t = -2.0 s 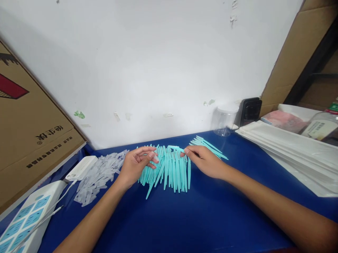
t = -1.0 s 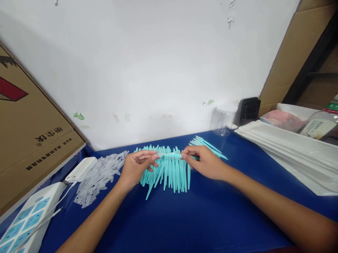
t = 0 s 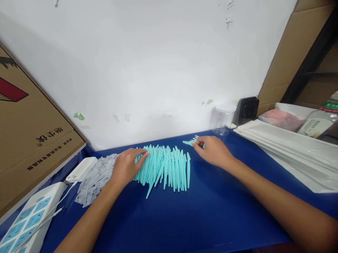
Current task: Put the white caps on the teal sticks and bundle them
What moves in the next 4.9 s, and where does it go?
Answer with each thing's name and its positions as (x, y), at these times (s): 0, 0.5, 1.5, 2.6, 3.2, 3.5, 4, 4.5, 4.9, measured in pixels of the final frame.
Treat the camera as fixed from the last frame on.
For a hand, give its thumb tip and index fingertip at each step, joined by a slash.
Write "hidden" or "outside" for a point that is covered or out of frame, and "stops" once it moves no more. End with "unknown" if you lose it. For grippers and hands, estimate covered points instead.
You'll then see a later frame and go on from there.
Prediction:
small bunch of teal sticks: (185, 171) (185, 171) (187, 175) (187, 147) (188, 149) (187, 149) (186, 150) (183, 150) (182, 150)
translucent white cap: hidden hidden hidden hidden hidden hidden (125, 151) (158, 154) (157, 153)
left hand: (148, 155)/(148, 152) (135, 152)/(133, 153) (135, 152)/(134, 153) (131, 151)/(128, 151) (117, 157)/(115, 158) (125, 161)/(122, 162) (131, 150)/(128, 150) (155, 155)/(153, 155) (153, 154)/(152, 154)
right hand: (194, 145)/(199, 151) (183, 157)/(198, 163) (181, 167)/(193, 170) (184, 147)/(190, 153) (183, 150)/(185, 156) (183, 151)/(185, 156) (183, 151)/(184, 157) stops

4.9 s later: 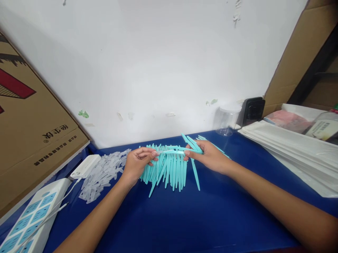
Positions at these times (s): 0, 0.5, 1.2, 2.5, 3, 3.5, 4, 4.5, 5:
small bunch of teal sticks: (189, 148) (188, 149) (187, 154) (189, 150) (187, 151) (185, 155) (183, 159) (183, 160) (185, 154)
translucent white cap: (160, 152) (164, 154) (168, 158) (168, 158) (167, 160) (165, 169) (164, 174) (164, 175) (169, 163)
translucent white cap: hidden hidden hidden hidden (147, 150) (161, 157) (167, 161) (170, 163) (166, 154)
left hand: (157, 152)/(155, 153) (159, 155)/(158, 155) (165, 161)/(163, 161) (131, 163)/(125, 165) (147, 151)/(148, 150) (157, 159)/(157, 156) (164, 164)/(164, 162) (167, 167)/(166, 165) (165, 165)/(165, 158)
right hand: (186, 151)/(187, 158) (185, 153)/(186, 158) (182, 160)/(184, 164) (186, 150)/(189, 162) (185, 152)/(188, 164) (183, 161)/(188, 171) (181, 165)/(186, 175) (181, 165)/(186, 176) (182, 158)/(185, 169)

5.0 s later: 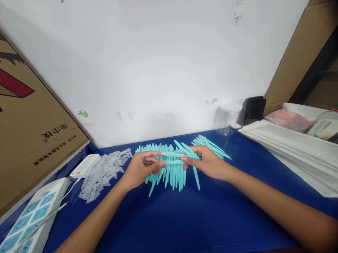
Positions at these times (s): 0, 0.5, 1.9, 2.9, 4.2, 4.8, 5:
small bunch of teal sticks: (185, 154) (184, 160) (201, 147) (197, 154) (195, 148) stops
left hand: (165, 165)/(164, 157) (166, 164)/(166, 160) (158, 153)/(158, 153) (154, 151)/(153, 153) (132, 157)/(131, 157) (132, 157)/(130, 158) (132, 156)/(129, 159)
right hand: (182, 158)/(184, 168) (180, 164)/(183, 176) (200, 152)/(211, 155) (192, 162)/(203, 163) (189, 149)/(199, 155) (188, 150)/(191, 156) (187, 150)/(192, 156)

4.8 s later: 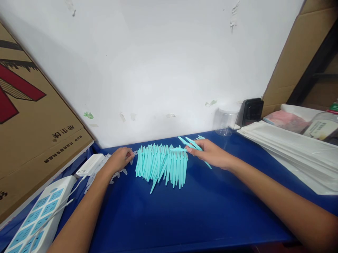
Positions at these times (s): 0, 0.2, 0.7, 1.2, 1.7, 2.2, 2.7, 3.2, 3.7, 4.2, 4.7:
small bunch of teal sticks: (193, 147) (193, 147) (194, 147) (194, 145) (192, 146) (193, 145) (193, 144) (189, 147) (191, 147) (203, 146) (191, 147)
translucent white cap: hidden hidden (131, 150) (150, 150) (165, 154) (166, 152) (165, 151) (168, 155) (171, 152) hidden hidden
left hand: (135, 156)/(132, 158) (135, 156)/(131, 158) (132, 151)/(129, 154) (151, 151)/(151, 152) (162, 156)/(162, 157) (161, 156)/(163, 152) (161, 156)/(161, 151) (166, 160)/(165, 154) (165, 159)/(165, 154) (162, 156)/(160, 151) (162, 155)/(161, 152)
right hand: (187, 149)/(191, 155) (187, 149)/(191, 155) (188, 147)/(192, 155) (187, 149)/(190, 154) (185, 149)/(191, 157) (186, 149)/(189, 155) (187, 149)/(188, 152) (183, 154)/(188, 160) (186, 152)/(192, 160) (200, 149)/(206, 152) (189, 149)/(192, 158)

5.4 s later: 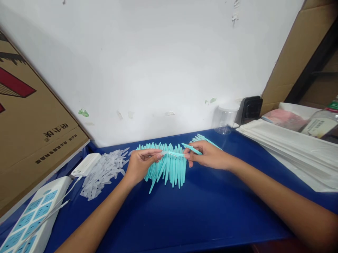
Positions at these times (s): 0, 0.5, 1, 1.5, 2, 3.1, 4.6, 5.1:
small bunch of teal sticks: (191, 150) (191, 150) (190, 158) (199, 138) (200, 142) (196, 144) (180, 164) (200, 148)
translucent white cap: (165, 153) (166, 155) (172, 161) (184, 139) hidden hidden hidden hidden
translucent white cap: hidden hidden hidden hidden hidden (132, 152) (171, 162) hidden
left hand: (162, 155)/(162, 152) (163, 154)/(163, 155) (169, 159)/(167, 163) (152, 147)/(153, 148) (145, 152)/(143, 154) (134, 157)/(130, 158) (169, 163)/(169, 160) (147, 149)/(148, 148)
right hand: (185, 157)/(186, 159) (184, 158)/(185, 162) (181, 163)/(183, 168) (197, 139)/(195, 141) (199, 146)/(202, 145) (196, 145)/(195, 146) (182, 169)/(185, 168) (199, 146)/(208, 152)

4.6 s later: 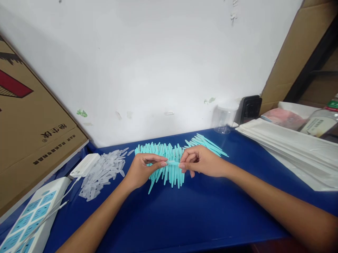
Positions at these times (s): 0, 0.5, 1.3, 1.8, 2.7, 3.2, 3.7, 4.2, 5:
small bunch of teal sticks: (180, 164) (199, 148) hidden hidden hidden hidden hidden hidden hidden
small bunch of teal sticks: (181, 176) (181, 176) (185, 158) (186, 150) (186, 156) (186, 149) (185, 154) (189, 147) (188, 148)
left hand: (168, 163)/(168, 160) (146, 149)/(147, 148) (142, 149)/(142, 149) (143, 149)/(143, 149) (145, 150)/(144, 150) (143, 149)/(144, 151) (141, 147)/(140, 148) (126, 153)/(125, 153) (128, 152)/(129, 145)
right hand: (181, 169)/(184, 168) (198, 145)/(207, 151) (188, 163)/(192, 161) (191, 153)/(192, 157) (182, 165)/(189, 163) (189, 150)/(194, 156) (187, 164)/(193, 164) (193, 147)/(195, 149) (187, 146)/(193, 151)

